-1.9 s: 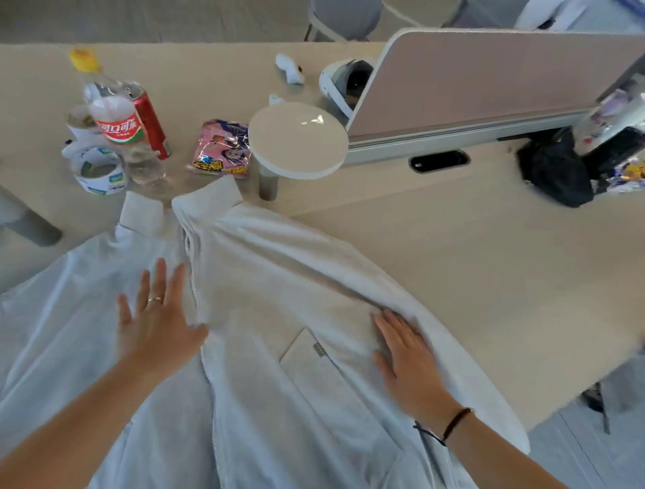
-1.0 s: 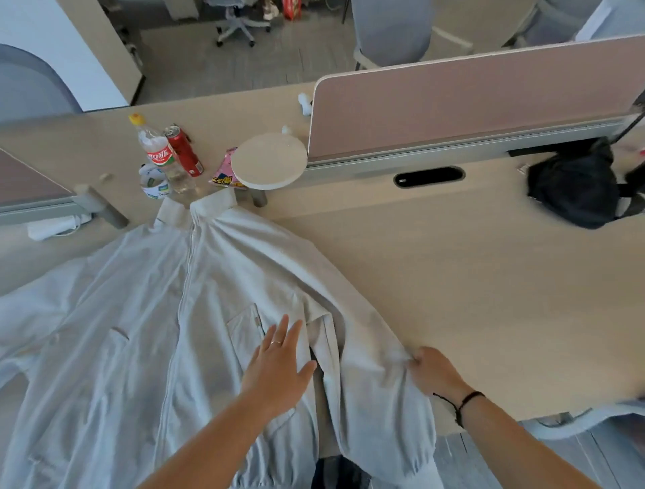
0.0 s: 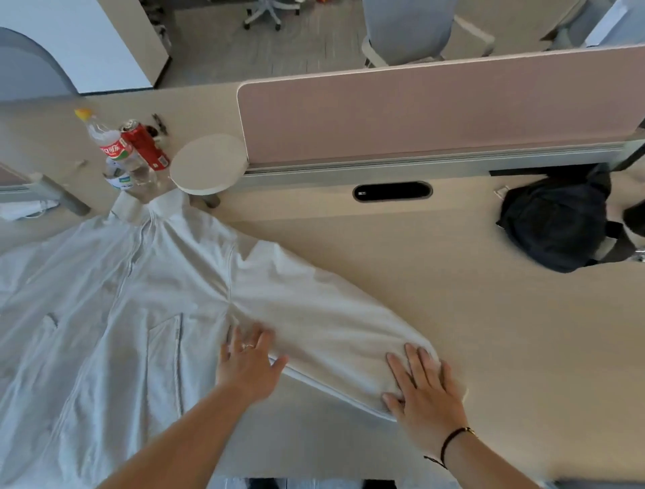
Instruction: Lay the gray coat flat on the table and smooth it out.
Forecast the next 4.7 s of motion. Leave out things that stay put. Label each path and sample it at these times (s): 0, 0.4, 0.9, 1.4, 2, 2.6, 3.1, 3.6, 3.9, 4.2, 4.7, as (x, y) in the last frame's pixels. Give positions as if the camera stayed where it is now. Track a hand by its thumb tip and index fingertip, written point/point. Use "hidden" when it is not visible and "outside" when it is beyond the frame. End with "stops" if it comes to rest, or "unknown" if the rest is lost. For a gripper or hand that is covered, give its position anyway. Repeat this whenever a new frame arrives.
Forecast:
light gray zip-up coat: (116, 343) (125, 351) (109, 357) (52, 344) (84, 335) (72, 344) (96, 332) (82, 334) (89, 339) (76, 337) (21, 323)
left hand: (283, 353)/(272, 328) (373, 385)/(367, 346) (431, 357)/(384, 287) (195, 302)/(194, 276) outside outside (91, 374)/(89, 343) (87, 374)/(76, 333) (90, 386)/(75, 346) (55, 392)/(35, 347) outside
right hand: (392, 404)/(400, 386) (405, 385)/(430, 374) (379, 304)/(365, 308) (227, 243)/(190, 266) (144, 321)/(170, 289) (143, 313)/(172, 283) (151, 280)/(177, 255) (124, 299)/(146, 272) (121, 334)/(141, 300) (140, 311)/(162, 280) outside

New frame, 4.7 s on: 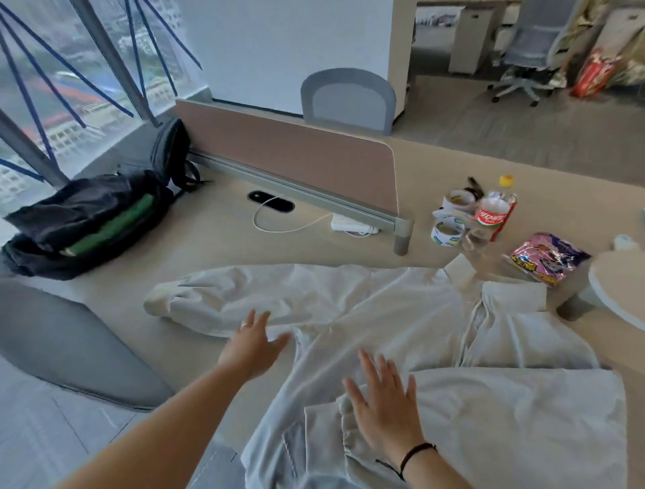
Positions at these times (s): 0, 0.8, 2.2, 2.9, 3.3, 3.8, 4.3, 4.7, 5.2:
light gray zip-up coat: (423, 388) (345, 311) (439, 451) (434, 427) (436, 409) (434, 402) (436, 389) (428, 412) (424, 444)
left hand: (288, 334)/(267, 310) (182, 301)/(172, 292) (367, 441)/(373, 395) (382, 351)/(382, 318) (377, 339)/(369, 305) (419, 424)/(430, 381) (427, 378)/(440, 339) (364, 435)/(372, 394) outside
right hand: (347, 378)/(363, 347) (212, 339)/(224, 323) outside (507, 464)/(514, 485) (423, 470)/(452, 442) (416, 468)/(449, 448) (426, 407)/(459, 385) (428, 463)/(458, 431) outside

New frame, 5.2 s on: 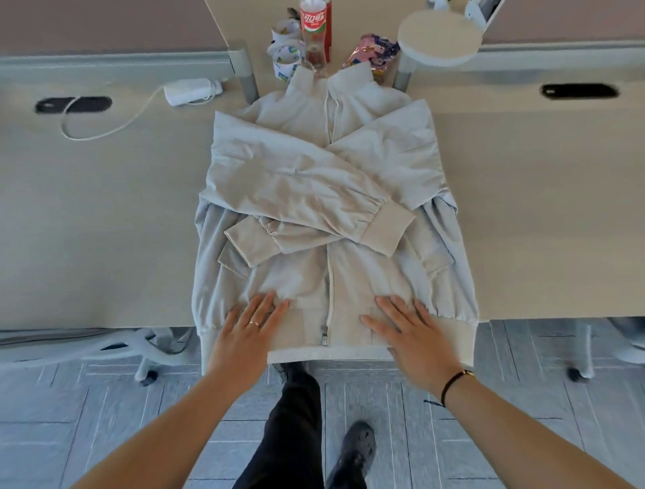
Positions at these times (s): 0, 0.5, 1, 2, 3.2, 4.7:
light gray zip-up coat: (331, 222) (332, 222) (330, 223) (332, 218) (320, 200) (327, 166)
left hand: (249, 351)/(280, 297) (271, 373)/(278, 309) (224, 332)/(191, 318) (192, 266)/(205, 257) (296, 197)/(284, 196) (303, 99)/(301, 91)
right hand: (391, 350)/(365, 313) (407, 372)/(357, 321) (424, 335)/(459, 303) (482, 268)/(463, 258) (371, 211)/(389, 204) (351, 98)/(358, 89)

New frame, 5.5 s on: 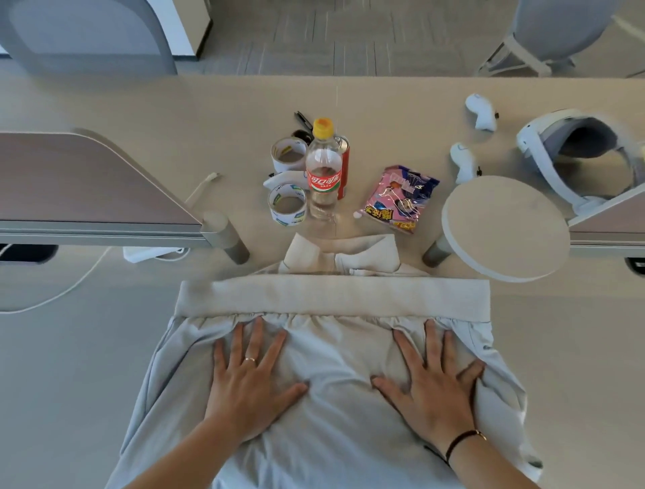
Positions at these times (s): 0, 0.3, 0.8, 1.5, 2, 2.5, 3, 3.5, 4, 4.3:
light gray zip-up coat: (333, 383) (329, 464) (320, 472) (329, 442) (336, 426) (326, 419) (319, 438) (309, 428) (311, 431) (311, 438)
left hand: (305, 381)/(279, 332) outside/(264, 437) (280, 388)/(274, 354) (288, 337)/(307, 315) (295, 324)/(277, 322) (329, 369)/(331, 331) (255, 437)/(241, 378) (248, 442)/(233, 391) (237, 472)/(217, 412) (227, 473)/(195, 410)
right hand: (377, 374)/(400, 330) outside/(398, 430) (357, 384)/(359, 346) (378, 340)/(382, 340) (384, 334)/(397, 337) (393, 337)/(394, 317) (386, 468)/(420, 403) (340, 432)/(360, 377) (420, 478)/(438, 420) (416, 488)/(445, 426)

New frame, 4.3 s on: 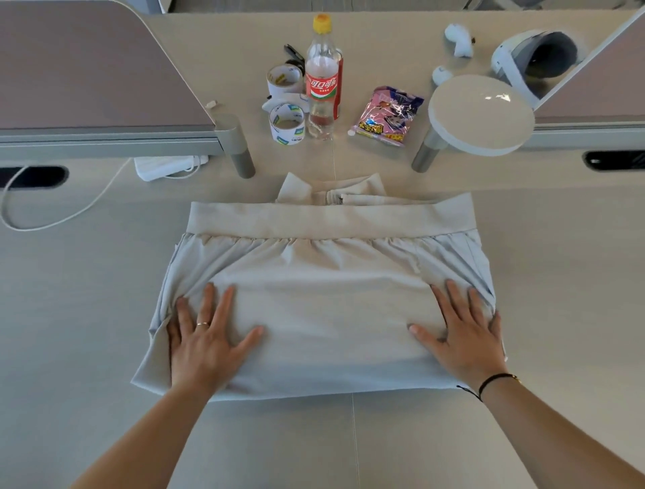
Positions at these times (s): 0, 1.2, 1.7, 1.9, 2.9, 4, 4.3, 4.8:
light gray zip-up coat: (328, 297) (298, 348) (306, 346) (302, 341) (324, 375) (256, 337) (258, 322) (251, 328)
left hand: (259, 327)/(225, 284) (294, 421)/(272, 382) outside/(346, 428) outside/(351, 431) outside/(331, 440) (150, 330)/(98, 329) (264, 333)/(247, 305) (236, 333)/(199, 308)
right hand: (416, 324)/(437, 283) (330, 334)/(314, 295) (417, 410)/(379, 351) (430, 434)/(380, 364) (434, 382)/(405, 384) (234, 254)/(227, 222) (274, 328)/(267, 293) (259, 345)/(252, 301)

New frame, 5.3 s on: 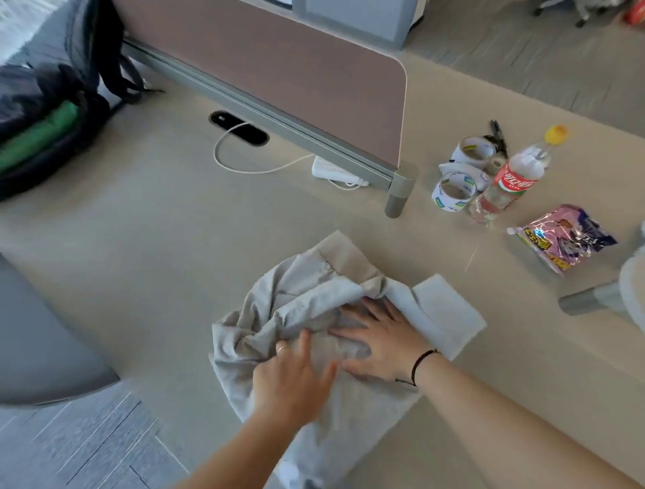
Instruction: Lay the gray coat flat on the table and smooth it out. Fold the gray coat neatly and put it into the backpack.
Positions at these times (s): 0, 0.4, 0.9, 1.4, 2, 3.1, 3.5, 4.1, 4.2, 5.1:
light gray zip-up coat: (333, 353) (361, 371) (359, 371) (365, 379) (356, 446) hidden hidden outside outside outside
left hand: (335, 359)/(301, 323) (361, 378)/(349, 335) (346, 375)/(322, 320) (315, 398)/(303, 327) (278, 475)/(313, 412) unknown
right hand: (339, 358)/(328, 322) (371, 392)/(395, 341) (372, 380)/(393, 339) (394, 396)/(422, 344) (386, 483)/(405, 409) unknown

